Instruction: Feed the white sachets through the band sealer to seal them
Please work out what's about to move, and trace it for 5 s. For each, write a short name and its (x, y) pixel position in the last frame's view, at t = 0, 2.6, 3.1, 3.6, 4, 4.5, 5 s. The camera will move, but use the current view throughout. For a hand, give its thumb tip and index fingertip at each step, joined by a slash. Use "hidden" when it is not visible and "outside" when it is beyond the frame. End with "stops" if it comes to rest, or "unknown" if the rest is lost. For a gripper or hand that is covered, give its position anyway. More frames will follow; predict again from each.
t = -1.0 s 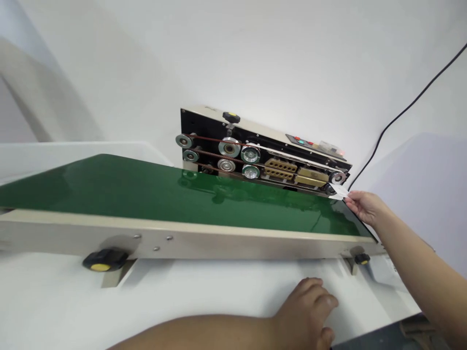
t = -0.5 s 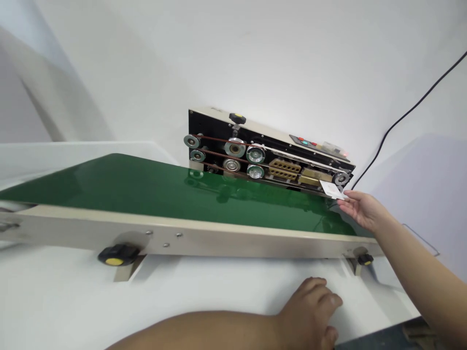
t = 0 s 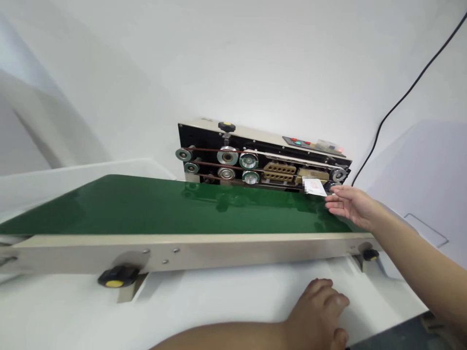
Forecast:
bunch of white sachets: hidden (400, 223) (435, 248) outside (354, 290) (337, 282) (336, 282)
right hand: (333, 193)/(332, 189) (409, 240)/(404, 238) (459, 261)/(453, 258) outside (368, 310)/(351, 292) (342, 300)/(334, 281) (344, 289)/(332, 278)

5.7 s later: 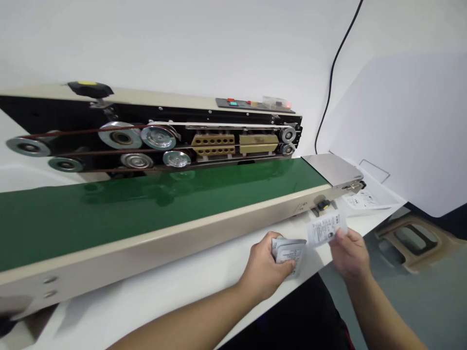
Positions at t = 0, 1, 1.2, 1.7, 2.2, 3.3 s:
white sachet: (326, 227) (318, 172) (315, 151) (289, 143) (280, 145) outside

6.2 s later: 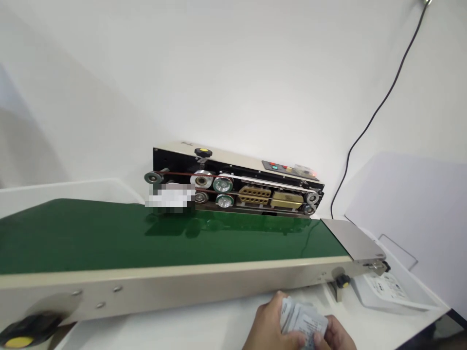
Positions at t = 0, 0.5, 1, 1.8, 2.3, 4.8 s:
white sachet: hidden hidden hidden (325, 212) (319, 213) (243, 208)
left hand: (294, 342)/(292, 316) (296, 347)/(291, 317) (297, 347)/(293, 318) outside/(292, 319) outside/(294, 317) (288, 341)/(286, 315)

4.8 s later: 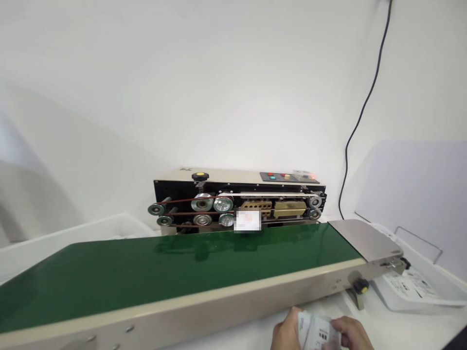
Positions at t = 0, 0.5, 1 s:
bunch of white sachets: (318, 333) (322, 340) (328, 347)

